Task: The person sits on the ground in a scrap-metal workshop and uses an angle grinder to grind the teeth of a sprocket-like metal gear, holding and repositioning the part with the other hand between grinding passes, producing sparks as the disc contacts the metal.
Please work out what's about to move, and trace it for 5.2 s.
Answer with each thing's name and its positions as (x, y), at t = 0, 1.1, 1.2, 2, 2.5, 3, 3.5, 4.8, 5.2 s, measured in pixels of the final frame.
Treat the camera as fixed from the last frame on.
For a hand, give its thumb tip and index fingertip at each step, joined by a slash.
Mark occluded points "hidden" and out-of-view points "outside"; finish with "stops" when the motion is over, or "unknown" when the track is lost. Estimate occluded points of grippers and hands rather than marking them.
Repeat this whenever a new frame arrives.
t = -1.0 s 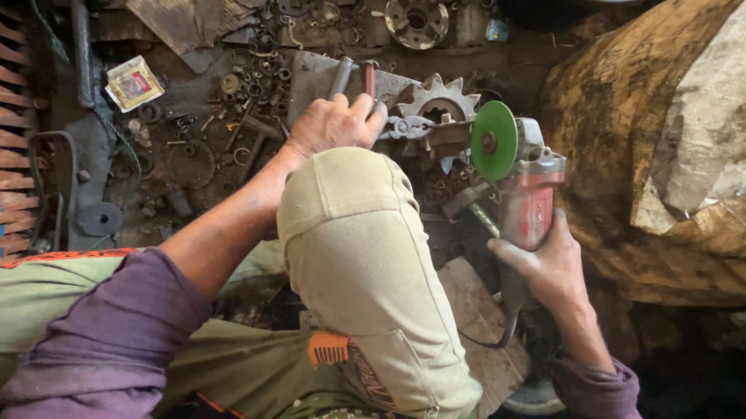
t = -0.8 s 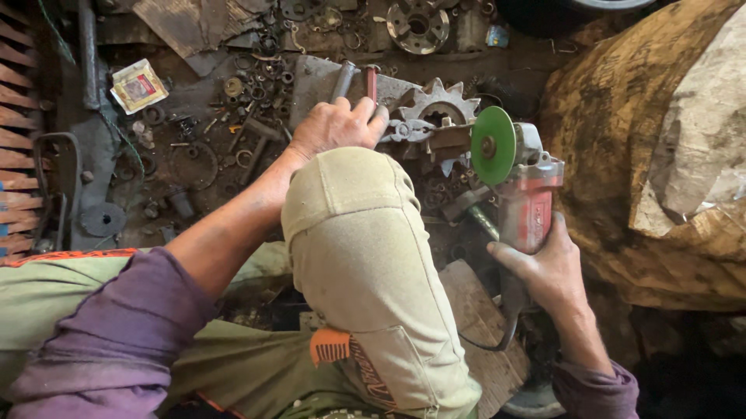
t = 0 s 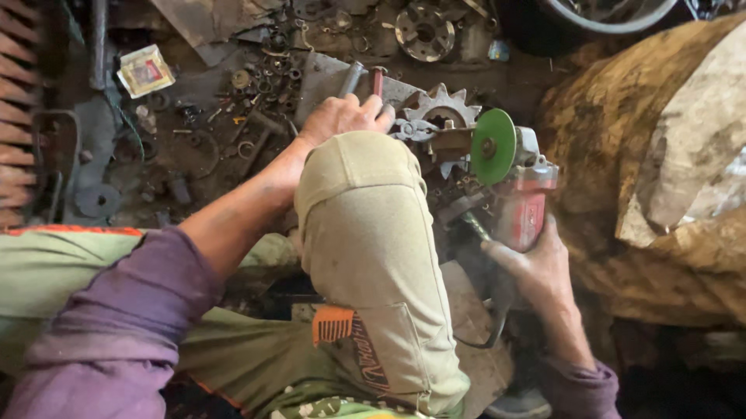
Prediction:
locking pliers gripping a rusty metal piece: (427, 134) (436, 134) (434, 136) (439, 137) (437, 138) (437, 136) (438, 137) (444, 137) (445, 136)
left hand: (380, 140)/(379, 117) (382, 139)/(384, 121) (384, 139)/(384, 119) (390, 146)/(392, 127) (389, 139)/(385, 122) (384, 134)/(381, 119) stops

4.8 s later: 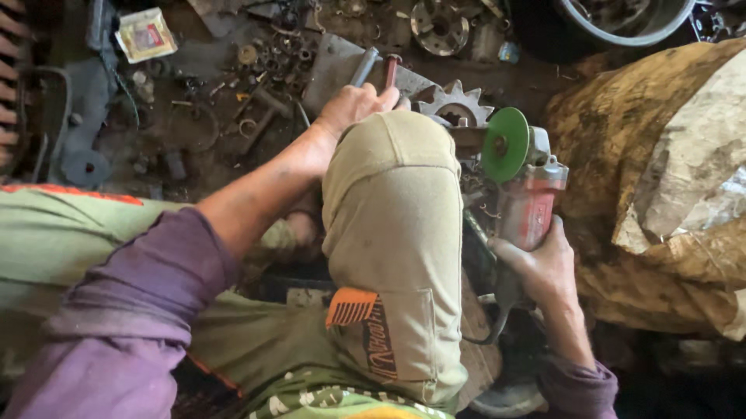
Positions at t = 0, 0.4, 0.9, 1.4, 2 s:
left hand: (393, 126)/(393, 111) (391, 126)/(391, 113) (390, 122)/(388, 106) (384, 128)/(381, 112) (386, 134)/(379, 116)

